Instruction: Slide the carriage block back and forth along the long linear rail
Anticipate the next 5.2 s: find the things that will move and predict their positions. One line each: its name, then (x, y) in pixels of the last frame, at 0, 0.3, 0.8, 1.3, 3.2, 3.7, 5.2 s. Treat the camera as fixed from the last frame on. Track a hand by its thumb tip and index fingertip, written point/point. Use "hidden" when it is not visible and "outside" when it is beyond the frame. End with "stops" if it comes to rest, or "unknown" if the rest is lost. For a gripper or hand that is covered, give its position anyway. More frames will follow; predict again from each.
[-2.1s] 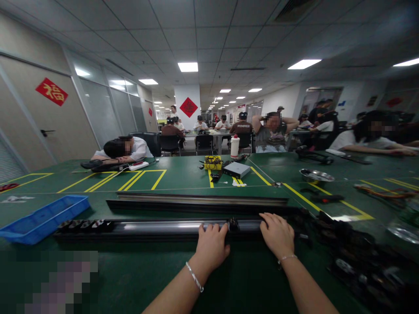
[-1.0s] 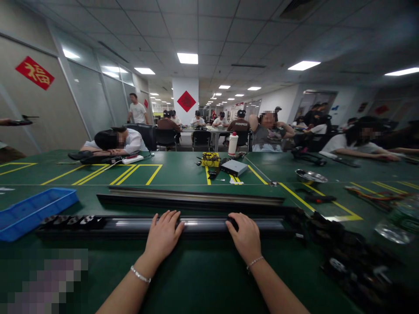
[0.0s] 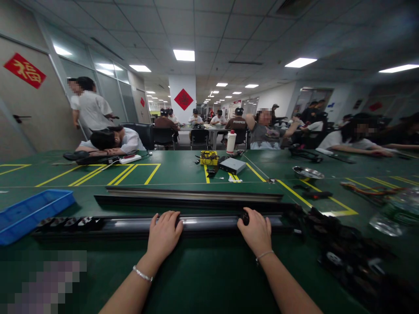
black carriage block: (245, 217) (251, 216) (258, 217) (269, 217) (307, 219) hidden hidden
black carriage block: (96, 222) (96, 222) (96, 222) (96, 222) hidden hidden (83, 222)
right hand: (243, 219)/(244, 210) (249, 219)/(250, 210) (256, 219)/(256, 210) (266, 219)/(266, 211) (308, 222)/(306, 212) (286, 215)/(295, 202) (249, 217)/(243, 211)

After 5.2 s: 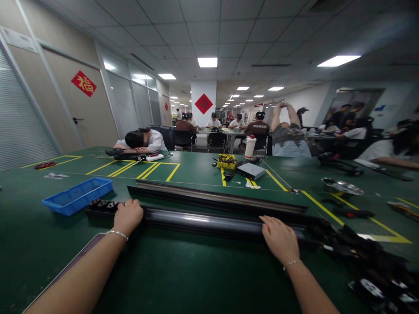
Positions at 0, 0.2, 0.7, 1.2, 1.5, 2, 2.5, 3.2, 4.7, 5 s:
black carriage block: (122, 205) (127, 205) (132, 206) (135, 206) (136, 207) hidden hidden (151, 212) (164, 214) (169, 214)
left hand: (137, 209)/(137, 206) (140, 209)/(141, 206) (142, 208)/(143, 209) (146, 210)/(145, 208) (146, 209)/(146, 209) (147, 210)/(145, 208) (154, 210)/(152, 204) (154, 214)/(146, 213) (163, 218)/(159, 217) (166, 220)/(163, 219)

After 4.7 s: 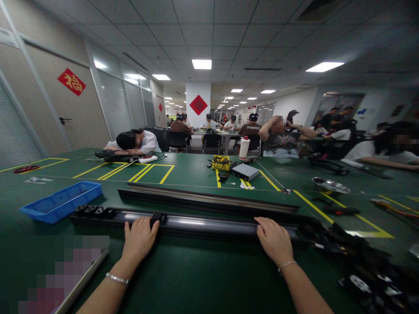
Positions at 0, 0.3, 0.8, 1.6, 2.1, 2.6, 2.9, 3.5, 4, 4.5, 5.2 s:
black carriage block: (157, 218) (162, 218) (171, 219) (177, 219) (182, 220) (192, 222) (192, 222) (196, 222) (200, 222) (203, 223) (211, 223)
left hand: (156, 223)/(152, 221) (159, 224)/(156, 223) (165, 227)/(165, 223) (169, 233)/(170, 224) (171, 236)/(175, 225) (181, 240)/(185, 228) (180, 240)/(185, 227) (185, 240)/(191, 227) (191, 240)/(194, 229) (195, 240)/(198, 228) (202, 242)/(204, 229)

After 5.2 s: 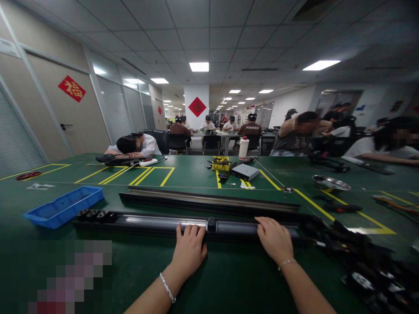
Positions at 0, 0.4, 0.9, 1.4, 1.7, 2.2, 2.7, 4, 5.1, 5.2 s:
black carriage block: (211, 224) (221, 225) (221, 225) (223, 224) (223, 225) (229, 225) (236, 226) (247, 226) (262, 225) (264, 225)
left hand: (204, 243)/(205, 230) (209, 243)/(215, 230) stops
right hand: (261, 225)/(255, 219) (261, 225)/(255, 219) (247, 231)/(241, 224) (233, 240)/(226, 231) (233, 241)/(226, 231) (237, 238)/(230, 231) (241, 232)/(241, 234) (247, 228)/(247, 221) (260, 227)/(264, 215) (262, 227)/(268, 215)

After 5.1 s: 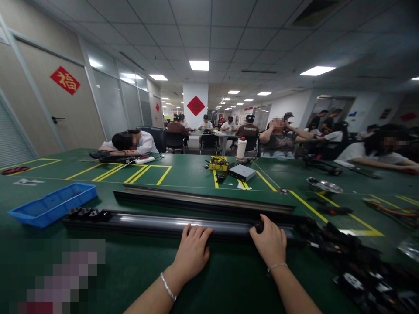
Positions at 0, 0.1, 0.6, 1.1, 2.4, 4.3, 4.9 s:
black carriage block: (259, 226) (261, 226) (269, 226) (278, 226) (301, 230) (332, 238) hidden
left hand: (206, 246)/(213, 231) (206, 247)/(213, 231) (207, 246)/(214, 231) (206, 247)/(213, 230) (206, 246)/(213, 232) (204, 245)/(212, 234) (198, 232)/(201, 222)
right hand: (257, 228)/(261, 216) (259, 228)/(264, 216) (266, 228)/(272, 216) (274, 228)/(281, 218) (295, 229)/(302, 223) (336, 243)/(337, 231) (263, 226)/(260, 215)

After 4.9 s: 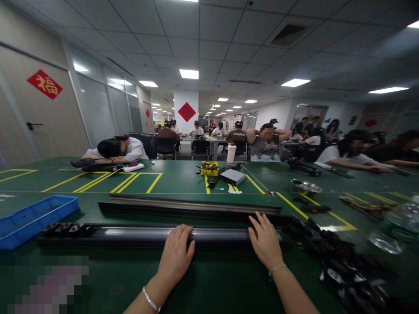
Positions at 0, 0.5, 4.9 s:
left hand: (189, 240)/(193, 229) (111, 223)/(97, 225) unknown
right hand: (252, 229)/(250, 218) (251, 231)/(245, 224) (251, 231)/(245, 225)

